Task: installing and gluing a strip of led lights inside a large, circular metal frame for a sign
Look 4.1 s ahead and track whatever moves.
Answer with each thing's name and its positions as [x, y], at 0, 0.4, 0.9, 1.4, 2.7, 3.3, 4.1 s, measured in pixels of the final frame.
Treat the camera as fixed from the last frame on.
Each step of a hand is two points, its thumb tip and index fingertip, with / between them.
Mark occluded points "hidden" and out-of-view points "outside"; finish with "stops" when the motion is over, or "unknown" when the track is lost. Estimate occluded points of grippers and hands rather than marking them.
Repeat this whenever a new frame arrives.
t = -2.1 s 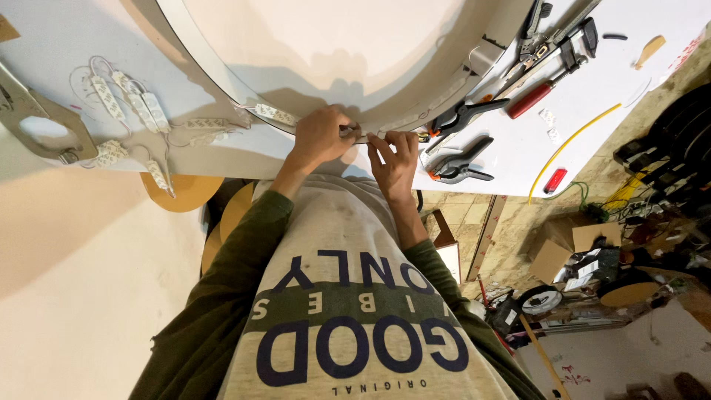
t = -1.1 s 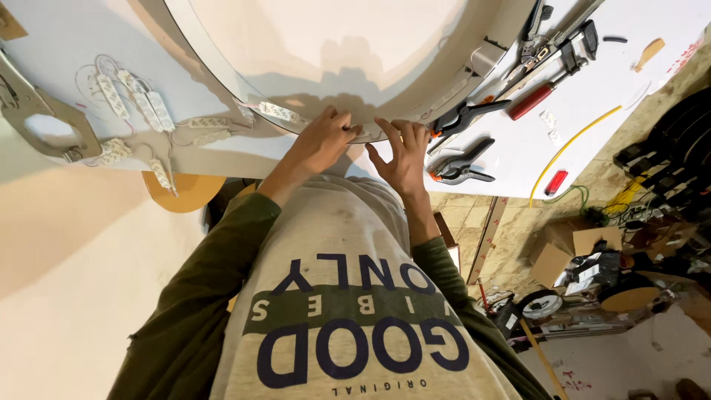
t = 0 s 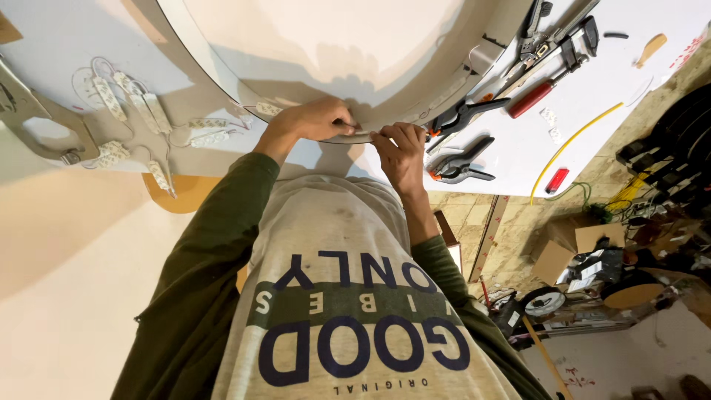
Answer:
left hand: [350, 132]/[339, 139] [355, 135]/[356, 136] [355, 135]/[353, 136] [356, 133]/[347, 137] [343, 137]/[348, 125] [341, 134]/[349, 128] [313, 128]/[273, 117]
right hand: [372, 134]/[371, 138] [377, 136]/[378, 136] [377, 135]/[380, 134] [379, 134]/[380, 133] [367, 135]/[368, 134] [376, 138]/[376, 127] [404, 149]/[413, 136]

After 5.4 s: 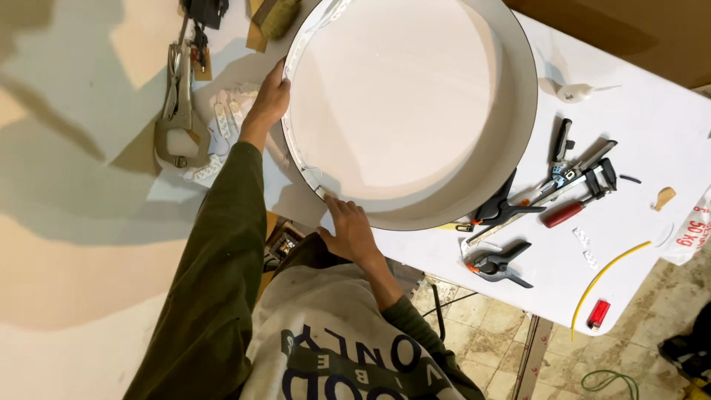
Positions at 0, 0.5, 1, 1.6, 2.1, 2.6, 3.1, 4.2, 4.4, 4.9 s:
large circular metal frame: [407, 102] [415, 110] [426, 105] stops
string of white LED modules: [291, 100] [296, 71] [300, 61] [302, 55] [302, 54] [299, 60] stops
left hand: [283, 80]/[295, 57] [292, 73]/[294, 57] [296, 75]/[299, 58] [294, 74]/[299, 57] [295, 73]/[300, 55] [294, 77]/[297, 62] [295, 75]/[297, 64] stops
right hand: [320, 229]/[325, 195] [338, 121]/[322, 103] [306, 105]/[295, 68] [307, 96]/[299, 63] [307, 93]/[298, 63] [304, 93]/[295, 67] [311, 95]/[296, 68] stops

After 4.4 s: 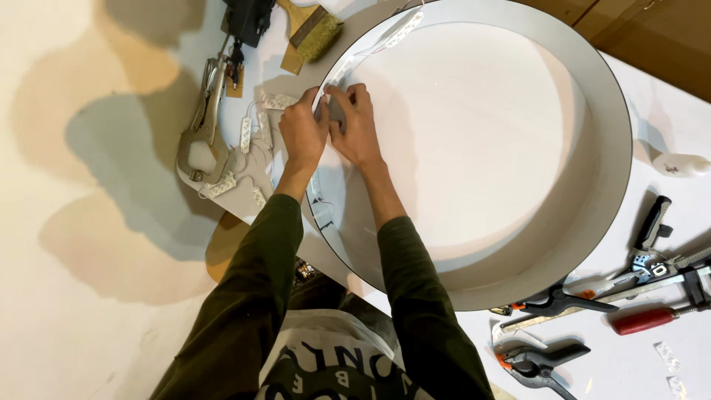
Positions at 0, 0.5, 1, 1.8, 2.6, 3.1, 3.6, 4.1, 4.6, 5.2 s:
string of white LED modules: [330, 84] [331, 86] [329, 84] [330, 85] [331, 81] [334, 81] [351, 72] [346, 75] [341, 82] [339, 79]
small white glue bottle: [680, 164] [680, 164] [680, 164] [680, 164] [680, 164] [680, 164] [680, 164] [710, 157] [439, 94] [386, 88]
left hand: [324, 101]/[321, 94] [326, 99]/[323, 93] [321, 101]/[323, 92] [326, 102]/[324, 99] [327, 101]/[326, 101] [324, 92]/[320, 107] [334, 87]/[322, 106] [336, 88]/[326, 108] [333, 95]/[331, 93] [329, 94]/[330, 98]
right hand: [338, 121]/[325, 90] [336, 120]/[323, 96] [337, 122]/[322, 92] [340, 119]/[323, 91] [341, 113]/[324, 87] [366, 103]/[356, 71] outside outside [451, 112]/[438, 102] [388, 101]/[373, 89]

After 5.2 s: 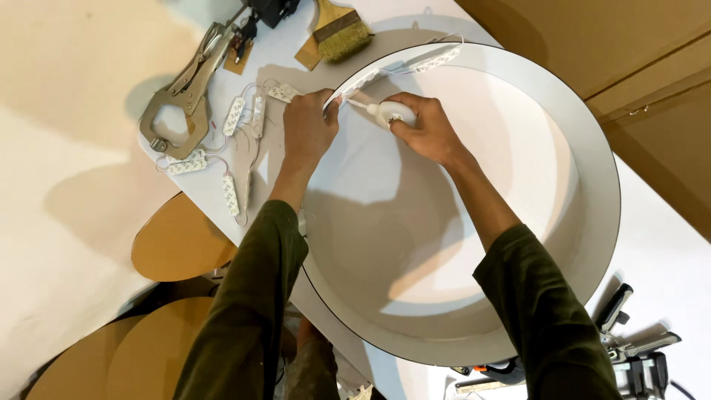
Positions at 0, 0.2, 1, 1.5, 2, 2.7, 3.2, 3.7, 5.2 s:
small white glue bottle: [392, 113] [394, 114] [401, 105] [421, 109] [411, 111] [416, 113] [418, 116] [417, 111] [417, 98]
left hand: [336, 101]/[335, 105] [335, 102]/[334, 109] [333, 100]/[333, 114] [346, 107]/[332, 114] [335, 103]/[330, 114] [338, 101]/[328, 102] [332, 103]/[327, 104] [353, 107]/[336, 91] [352, 95]/[338, 96]
right hand: [395, 125]/[383, 109] [396, 126]/[384, 110] [403, 117]/[388, 101] [421, 121]/[407, 103] [411, 122]/[397, 101] [414, 127]/[400, 105] [416, 128]/[403, 107] [416, 122]/[403, 104] [415, 103]/[404, 95]

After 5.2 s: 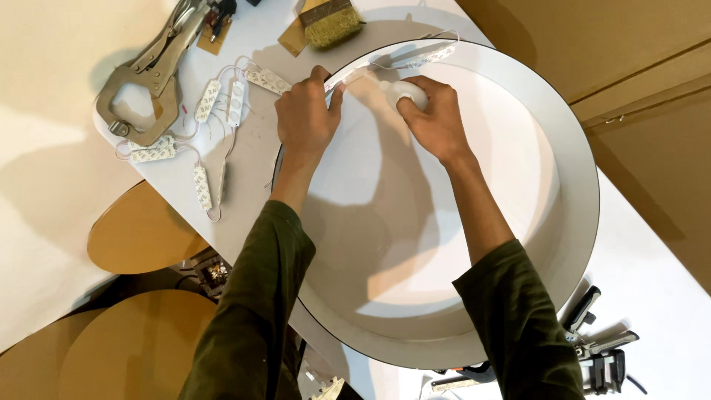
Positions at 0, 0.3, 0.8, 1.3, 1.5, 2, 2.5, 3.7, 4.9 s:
large circular metal frame: [435, 202] [435, 202] [434, 217] [443, 209] [448, 204] [493, 201] [456, 205] stops
string of white LED modules: [344, 76] [346, 74] [330, 90] [301, 155] [309, 148] [331, 180] [331, 180] [329, 169] [325, 168]
small white glue bottle: [407, 94] [410, 94] [598, 197] [636, 278] [628, 264] hidden hidden hidden hidden
black spring clamp with orange tips: [478, 372] [478, 372] [478, 372] [478, 372] [478, 372] [478, 372] outside [337, 328] [333, 275]
left hand: [338, 86]/[322, 87] [343, 91]/[323, 86] [308, 143]/[295, 135] [278, 249]/[285, 254] [302, 298]/[293, 288] [387, 308]/[367, 302] outside/[435, 394] [325, 256]/[355, 237] [329, 245]/[338, 240]
right hand: [406, 102]/[394, 92] [409, 101]/[399, 93] [589, 216]/[626, 184] [632, 284]/[660, 278] [627, 272]/[654, 265] outside outside [279, 351]/[383, 353] [269, 296]/[366, 269]

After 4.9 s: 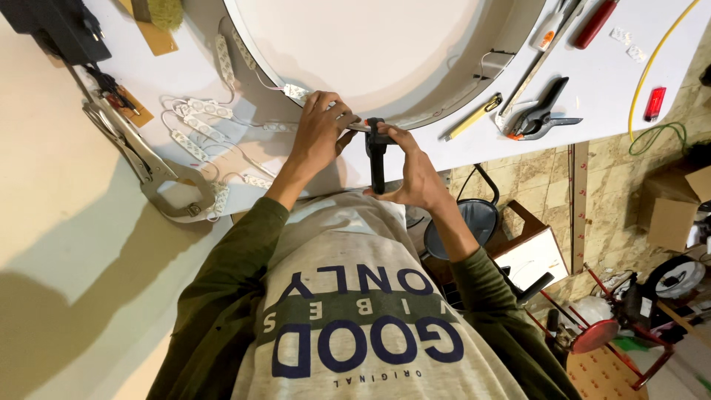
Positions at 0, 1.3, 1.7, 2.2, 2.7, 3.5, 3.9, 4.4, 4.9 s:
large circular metal frame: [380, 44] [389, 68] [448, 61] stops
string of white LED modules: [297, 94] [349, 130] [362, 128] [358, 103] [374, 109] [366, 111] stops
black spring clamp with orange tips: [377, 150] [448, 149] stops
yellow utility knife: [473, 117] [473, 117] [473, 117] [460, 124] [560, 90] [541, 54] [512, 38] [446, 27] [474, 97]
left hand: [356, 131]/[356, 122] [357, 136]/[341, 136] [369, 136]/[365, 129] [374, 100]/[363, 76] [378, 101]/[381, 95] [369, 107]/[373, 100] [366, 108]/[367, 101] [375, 115]/[364, 111] [375, 118]/[365, 110]
right hand: [363, 194]/[388, 130] [489, 103]/[483, 97] [588, 89]/[577, 83] [488, 120]/[485, 116] [576, 112]/[556, 108] [551, 81]/[548, 68] [545, 57]/[522, 60] [470, 39]/[462, 35] [476, 136]/[475, 112]

